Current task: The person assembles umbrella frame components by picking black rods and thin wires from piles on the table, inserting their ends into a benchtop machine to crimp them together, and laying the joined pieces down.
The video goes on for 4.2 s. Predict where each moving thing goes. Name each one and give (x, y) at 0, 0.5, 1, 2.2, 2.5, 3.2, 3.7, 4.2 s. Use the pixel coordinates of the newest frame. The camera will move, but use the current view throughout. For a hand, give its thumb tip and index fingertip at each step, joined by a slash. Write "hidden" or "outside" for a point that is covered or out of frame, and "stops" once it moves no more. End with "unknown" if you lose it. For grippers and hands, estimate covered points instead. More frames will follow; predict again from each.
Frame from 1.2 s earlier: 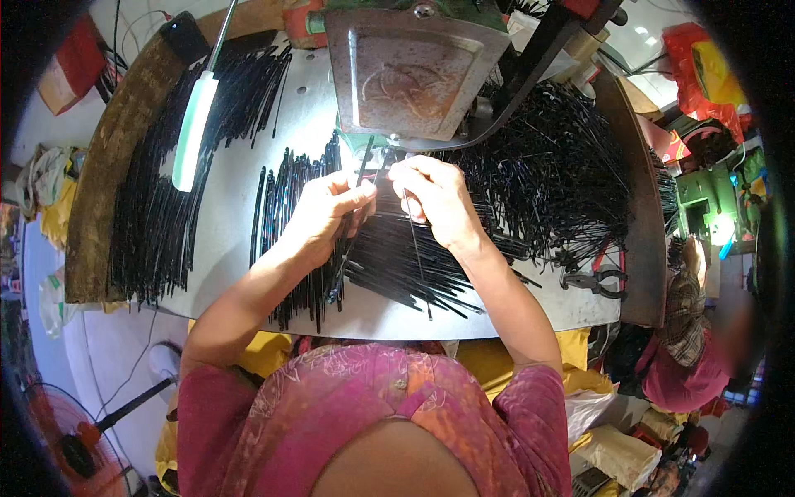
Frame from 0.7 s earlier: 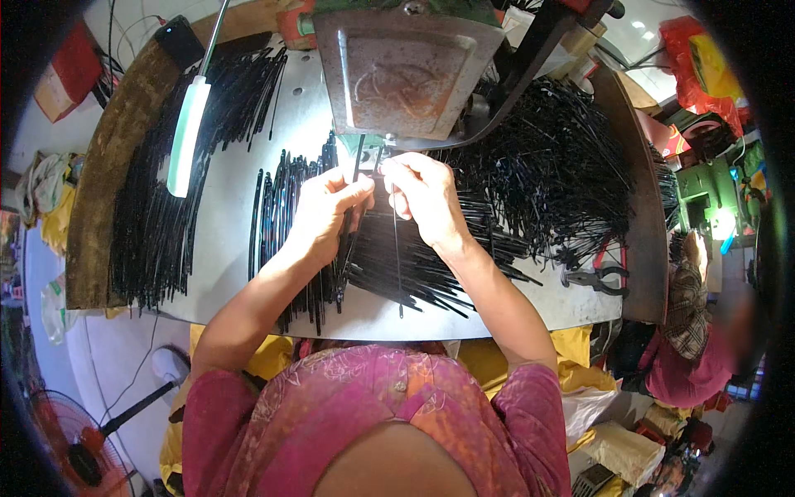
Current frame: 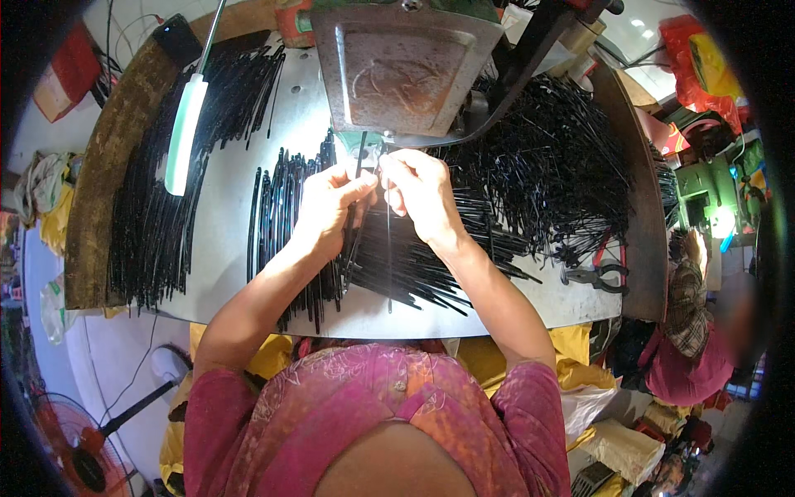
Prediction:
black umbrella rib rod: (349, 221) (347, 219) (260, 228) (205, 217) stops
thin black wire: (389, 236) (369, 223) (253, 241) (212, 240) stops
thin black wire: hidden hidden hidden (489, 234) (484, 230) (399, 200) (394, 206) (386, 212)
left hand: (373, 178)/(372, 185) (364, 173)/(356, 177) (280, 185)/(272, 179) (374, 199)/(378, 193) (387, 197)/(387, 192) (390, 208)/(389, 213) (351, 187)/(352, 178) (353, 185)/(355, 180)
right hand: (387, 162)/(382, 171) (393, 175)/(387, 185) (513, 213)/(512, 203) (485, 182)/(480, 181) (464, 181)/(458, 181) (419, 181)/(424, 192) (429, 179)/(423, 173) (403, 165)/(393, 164)

